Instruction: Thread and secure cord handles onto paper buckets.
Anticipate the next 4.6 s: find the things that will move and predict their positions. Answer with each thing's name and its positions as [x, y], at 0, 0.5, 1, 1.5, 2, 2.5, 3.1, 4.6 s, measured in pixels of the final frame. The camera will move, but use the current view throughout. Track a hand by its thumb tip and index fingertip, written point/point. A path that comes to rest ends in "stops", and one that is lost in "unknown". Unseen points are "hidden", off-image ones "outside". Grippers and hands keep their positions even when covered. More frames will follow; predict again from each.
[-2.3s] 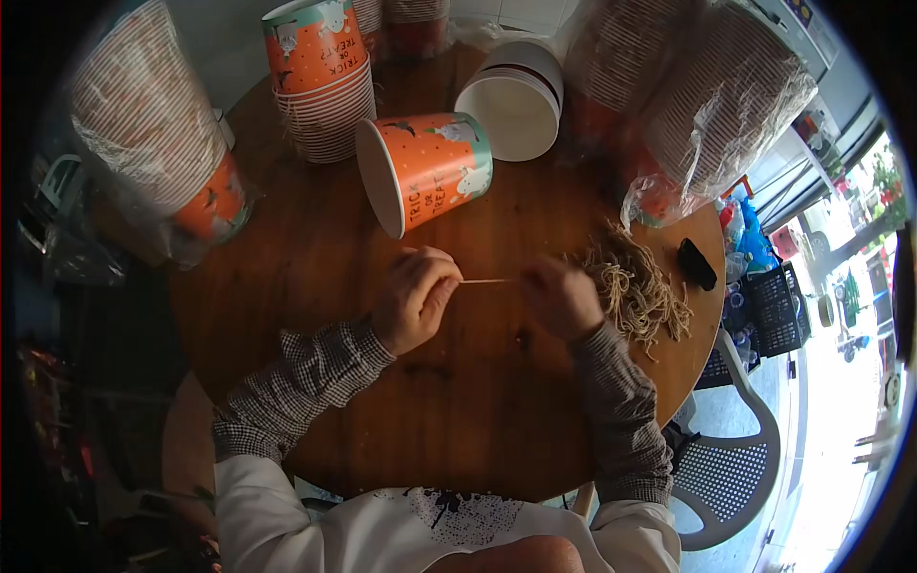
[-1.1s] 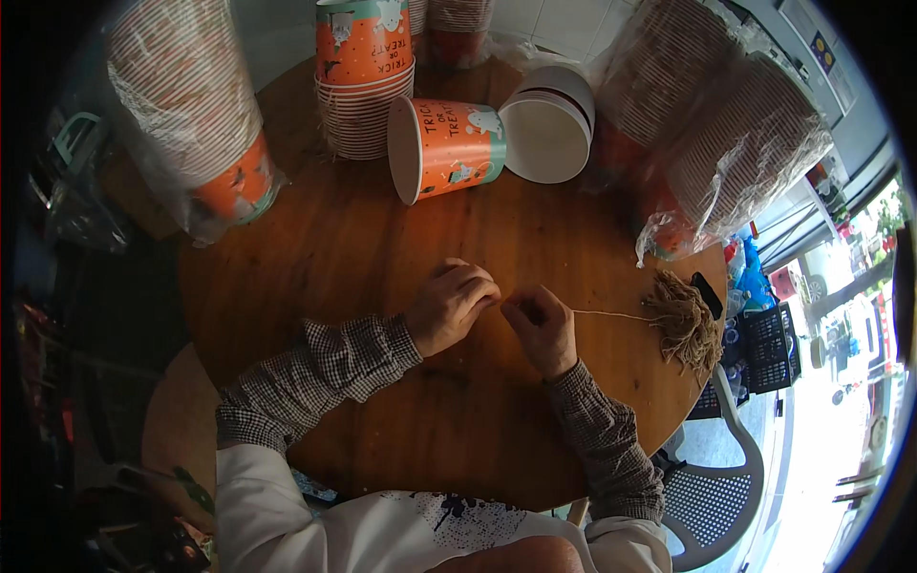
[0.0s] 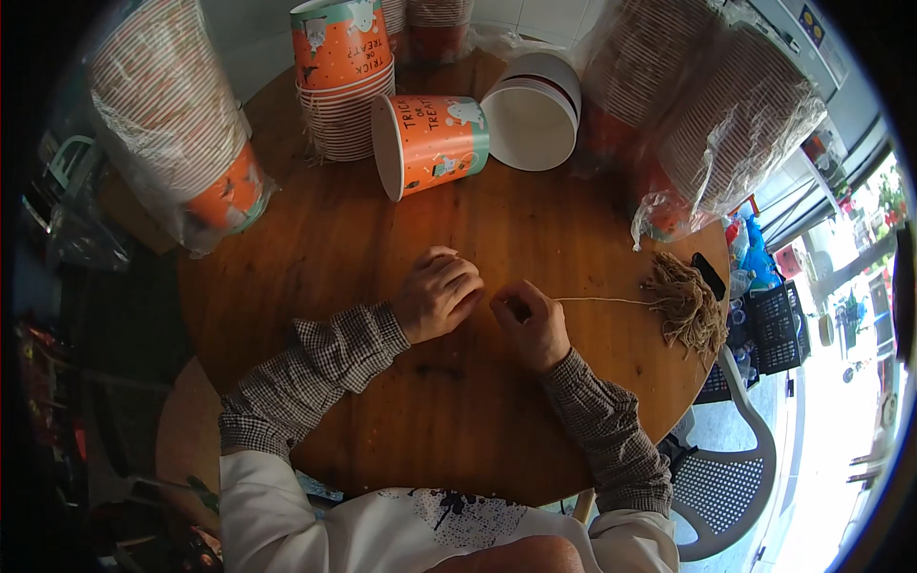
orange Halloween paper bucket: [430, 145] [430, 145] [430, 145] [488, 190] [495, 204] [517, 212] [525, 218] [525, 221]
single twine cord: [567, 299] [567, 298] [578, 298] [566, 296] [573, 308] [563, 305] [563, 307] [589, 307]
left hand: [477, 292]/[480, 283] [475, 292]/[480, 285] [413, 205]/[397, 190] [431, 219]/[430, 207] [467, 257]/[470, 245] [470, 262]/[476, 257] [473, 275]/[480, 269] [489, 273]/[494, 269]
right hand: [498, 302]/[504, 297] [499, 301]/[505, 294] [504, 300]/[509, 295] [475, 326]/[482, 317] [483, 299]/[482, 295] [464, 325]/[465, 318] [471, 333]/[472, 330] [526, 291]/[532, 283]

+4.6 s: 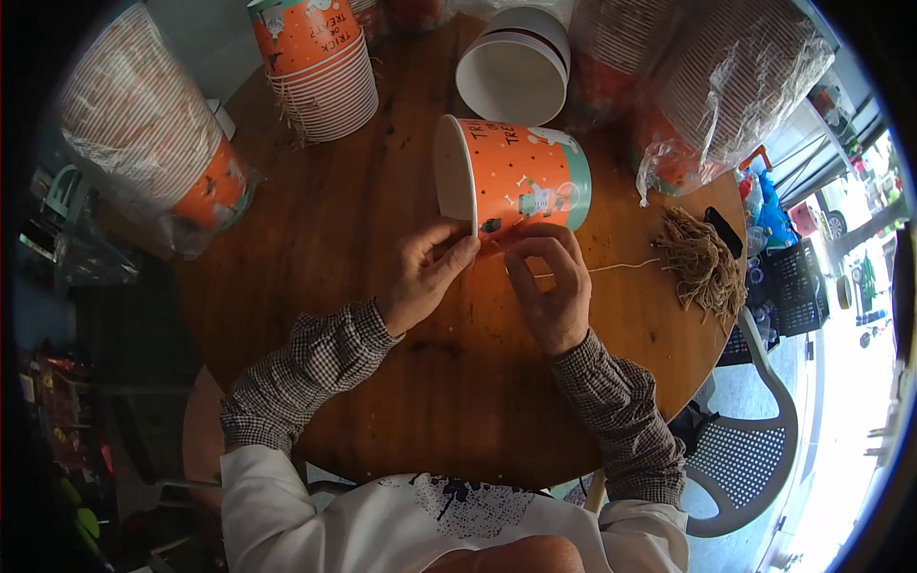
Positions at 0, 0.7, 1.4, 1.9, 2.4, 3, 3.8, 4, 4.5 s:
orange Halloween paper bucket: [512, 180] [488, 184] [467, 183] [460, 170] [460, 163] [478, 164] [467, 164] [473, 169] [476, 170]
single twine cord: [590, 271] [586, 270] [576, 274] [564, 278] [509, 257] [517, 252] [526, 248] stops
left hand: [477, 241]/[484, 236] [486, 262]/[492, 250] [453, 247]/[454, 243] [465, 233]/[472, 227] [466, 198]/[487, 175] [471, 229]/[520, 188] [505, 239]/[516, 227] [509, 260]/[522, 249] [512, 252]/[515, 257]
right hand: [519, 257]/[524, 248] [506, 260]/[513, 252] [494, 262]/[498, 253] [486, 285]/[480, 266] [510, 266]/[507, 254] [514, 265]/[520, 239] [527, 257]/[537, 238] [534, 257]/[543, 238] [554, 260]/[557, 239]

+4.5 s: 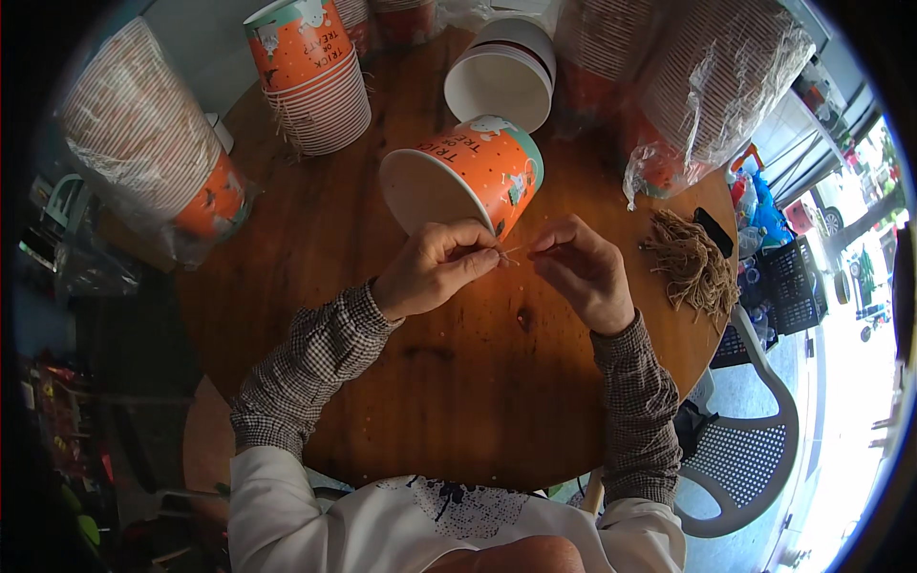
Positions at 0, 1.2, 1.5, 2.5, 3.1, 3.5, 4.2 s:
orange Halloween paper bucket: [461, 179] [464, 198] [461, 194] [468, 196] [456, 191] [460, 191] [470, 196]
single twine cord: [516, 255] [525, 302] [511, 299] [509, 309] stops
left hand: [497, 257]/[501, 262] [491, 253]/[497, 243] [491, 233]/[499, 242] [502, 250]/[510, 247] [502, 260]/[508, 248] [504, 260]/[506, 257] [496, 246]/[511, 257]
right hand: [538, 263]/[541, 243] [567, 249]/[570, 237] [548, 255]/[546, 247] [519, 261]/[526, 257] [523, 267]/[526, 266] [518, 268]/[523, 263] [517, 264]/[524, 254]

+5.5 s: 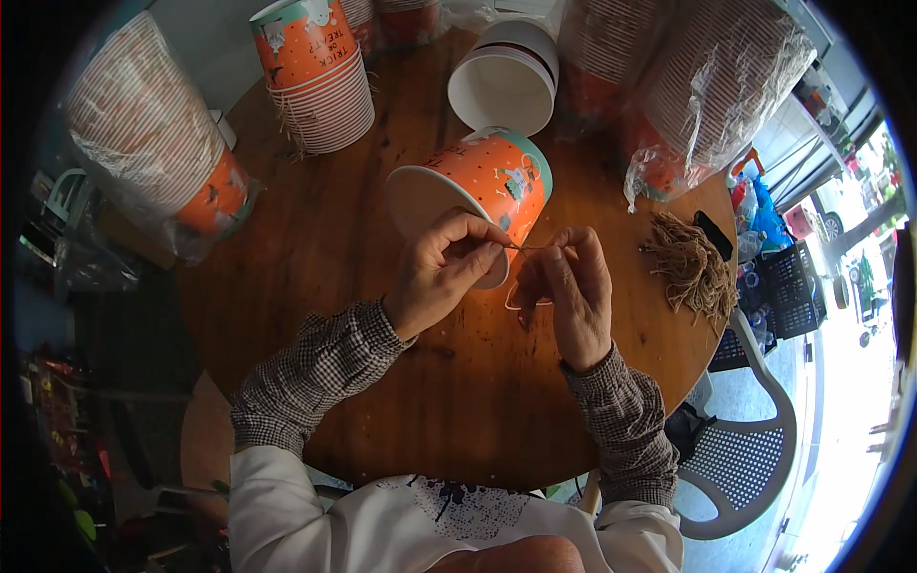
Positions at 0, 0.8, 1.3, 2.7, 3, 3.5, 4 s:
orange Halloween paper bucket: [470, 192] [463, 181] [459, 175] [513, 283] [494, 302] [500, 287] [489, 265]
single twine cord: [513, 304] [514, 296] [522, 298] [596, 238] [555, 175] [538, 207] [559, 145]
left hand: [499, 248]/[504, 245] [506, 260]/[522, 232] [532, 254]/[536, 244] [483, 219]/[504, 194] [498, 203]/[506, 180] [511, 193]/[502, 192] [477, 181]/[475, 182]
right hand: [553, 247]/[549, 246] [551, 249]/[549, 246] [560, 253]/[561, 249] [696, 279]/[705, 258] [599, 147]/[598, 117] [545, 141]/[539, 126] [606, 143]/[587, 116]

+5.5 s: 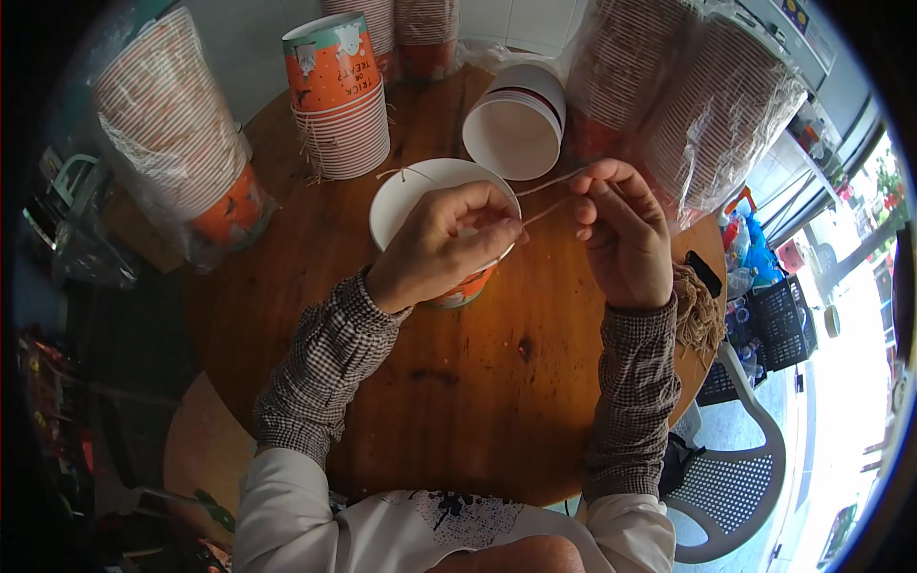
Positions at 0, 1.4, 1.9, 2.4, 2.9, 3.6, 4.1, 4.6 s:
orange Halloween paper bucket: [443, 229] [443, 229] [443, 229] [443, 229] [469, 221] [497, 237] stops
single twine cord: [557, 180] [512, 211] [513, 211] [513, 209] [557, 190] stops
left hand: [515, 228]/[517, 229] [509, 196]/[494, 212] [503, 209]/[499, 202] [503, 208]/[498, 201] [507, 275]/[503, 243] [497, 252]/[497, 239] [514, 266]/[520, 241] [518, 279]/[524, 263]
right hand: [608, 181]/[598, 167] [533, 205]/[527, 212] [519, 216]/[525, 208] [525, 214]/[529, 210] [701, 201]/[696, 199] [535, 282]/[539, 275] stops

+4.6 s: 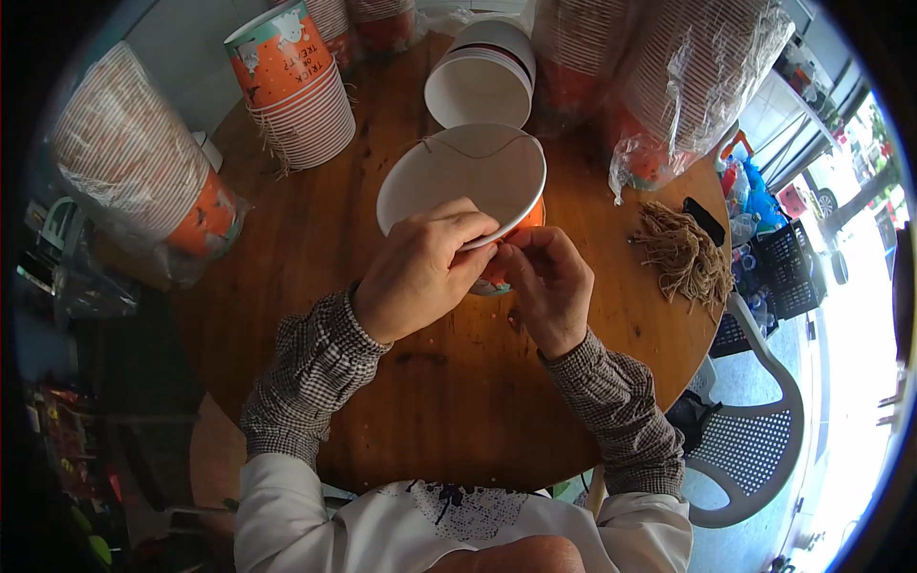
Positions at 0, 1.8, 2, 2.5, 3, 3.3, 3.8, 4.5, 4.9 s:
single twine cord: [526, 138] hidden [534, 178] [519, 180] [522, 168] [524, 169] [524, 164] [518, 156] [517, 154]

